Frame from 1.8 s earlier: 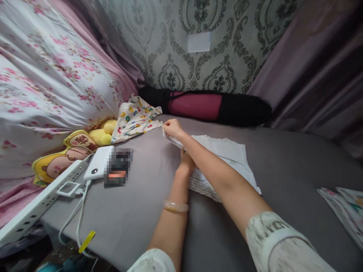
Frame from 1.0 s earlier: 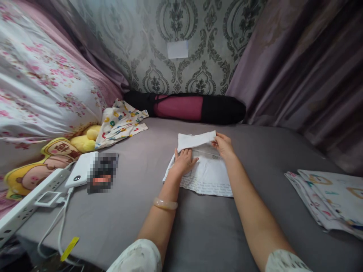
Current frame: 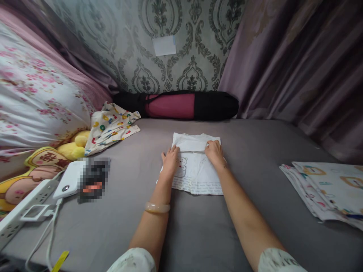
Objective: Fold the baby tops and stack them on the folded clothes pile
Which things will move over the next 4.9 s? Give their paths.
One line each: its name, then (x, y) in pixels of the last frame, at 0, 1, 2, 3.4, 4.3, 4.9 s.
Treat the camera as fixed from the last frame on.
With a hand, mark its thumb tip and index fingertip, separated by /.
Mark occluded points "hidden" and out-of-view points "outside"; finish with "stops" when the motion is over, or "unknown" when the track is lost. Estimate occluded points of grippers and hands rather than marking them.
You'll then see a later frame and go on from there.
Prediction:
left hand: (174, 159)/(181, 149) (174, 155)/(179, 151) (168, 156)/(171, 151) (176, 156)/(183, 145) (179, 145)/(183, 140) (187, 141)/(185, 138)
right hand: (210, 146)/(207, 144) (176, 133)/(175, 130) (176, 133)/(173, 132) (183, 146)/(182, 140) (206, 143)/(208, 143) (203, 139)/(206, 134)

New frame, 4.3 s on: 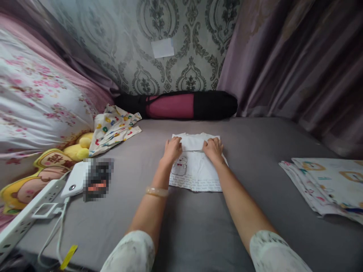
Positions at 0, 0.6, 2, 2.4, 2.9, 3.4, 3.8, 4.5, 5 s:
left hand: (180, 145)/(183, 140) (187, 141)/(186, 138) (190, 143)/(188, 137) (190, 142)/(185, 137) (189, 142)/(181, 137) (190, 148)/(185, 140) (191, 166)/(189, 155) (187, 183)/(185, 169) (177, 169)/(175, 158)
right hand: (206, 142)/(208, 142) (203, 138)/(205, 134) (194, 145)/(194, 138) (197, 144)/(200, 137) (202, 143)/(206, 137) (201, 147)/(202, 140) (194, 166)/(193, 156) (191, 188)/(189, 172) (215, 171)/(216, 158)

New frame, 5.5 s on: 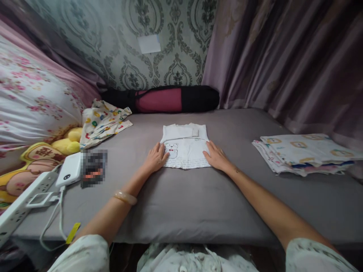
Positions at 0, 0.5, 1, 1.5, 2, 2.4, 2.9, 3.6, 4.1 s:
white baby top with bear print: (185, 147) (185, 147) (185, 146) (185, 141) (186, 132) stops
left hand: (167, 153)/(164, 145) (161, 153)/(160, 148) (156, 159)/(163, 154) (162, 145)/(164, 144) (164, 125)/(165, 125) (165, 126)/(166, 127) (165, 126)/(165, 129) (163, 126)/(161, 127) (184, 130)/(183, 126)
right hand: (205, 152)/(206, 143) (214, 154)/(213, 149) (216, 159)/(209, 157) (212, 146)/(206, 145) (206, 125)/(203, 123) (204, 126)/(203, 125) (207, 125)/(206, 127) (208, 125)/(209, 126) (185, 132)/(183, 126)

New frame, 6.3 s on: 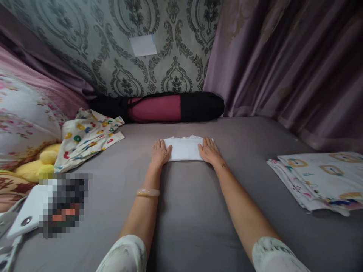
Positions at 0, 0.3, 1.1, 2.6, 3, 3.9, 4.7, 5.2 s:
left hand: (170, 145)/(162, 140) (175, 144)/(170, 138) (185, 148)/(182, 142) (151, 132)/(158, 136) (145, 133)/(153, 136) (143, 135)/(151, 137) (180, 146)/(179, 141) (179, 144)/(177, 139)
right hand: (199, 145)/(204, 138) (194, 144)/(196, 137) (189, 147)/(189, 140) (171, 147)/(173, 140) (168, 146)/(171, 139) (151, 151)/(154, 144) (182, 147)/(182, 140) (186, 144)/(187, 138)

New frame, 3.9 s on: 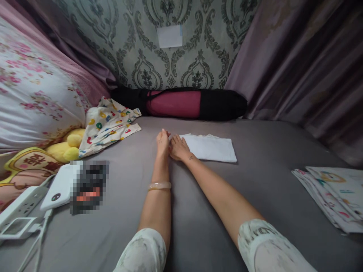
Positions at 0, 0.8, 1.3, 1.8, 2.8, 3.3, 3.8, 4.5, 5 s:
white baby top with bear print: (204, 148) (203, 148) (203, 148) (203, 148) (203, 148) (203, 147) (203, 147) (214, 159) (209, 176)
left hand: (163, 129)/(169, 131) (198, 144)/(197, 139) (197, 142)/(195, 137) (195, 141)/(189, 136) (189, 142)/(182, 137) (184, 139)/(185, 137) unknown
right hand: (168, 146)/(171, 139) (201, 145)/(200, 139) (205, 142)/(206, 136) (209, 142)/(211, 136) (219, 142)/(220, 139) (223, 141)/(220, 138) (222, 141)/(221, 138) (245, 163)/(237, 159) (252, 194)/(237, 190)

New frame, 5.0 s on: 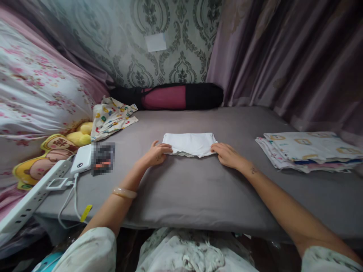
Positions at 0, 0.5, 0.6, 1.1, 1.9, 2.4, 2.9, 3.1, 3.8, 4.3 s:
left hand: (162, 155)/(172, 153) (183, 138)/(185, 133) (186, 140)/(186, 134) (187, 141)/(185, 136) (186, 141)/(184, 136) (182, 140)/(179, 135) (179, 140)/(174, 135) (178, 140)/(173, 135) (170, 136)/(168, 132) (163, 136)/(162, 132)
right hand: (220, 153)/(211, 153) (191, 139)/(189, 133) (189, 141)/(188, 134) (189, 142)/(188, 135) (190, 141)/(189, 135) (194, 140)/(196, 134) (198, 139)/(201, 134) (200, 139)/(203, 133) (198, 138)/(201, 133) (187, 139)/(188, 133)

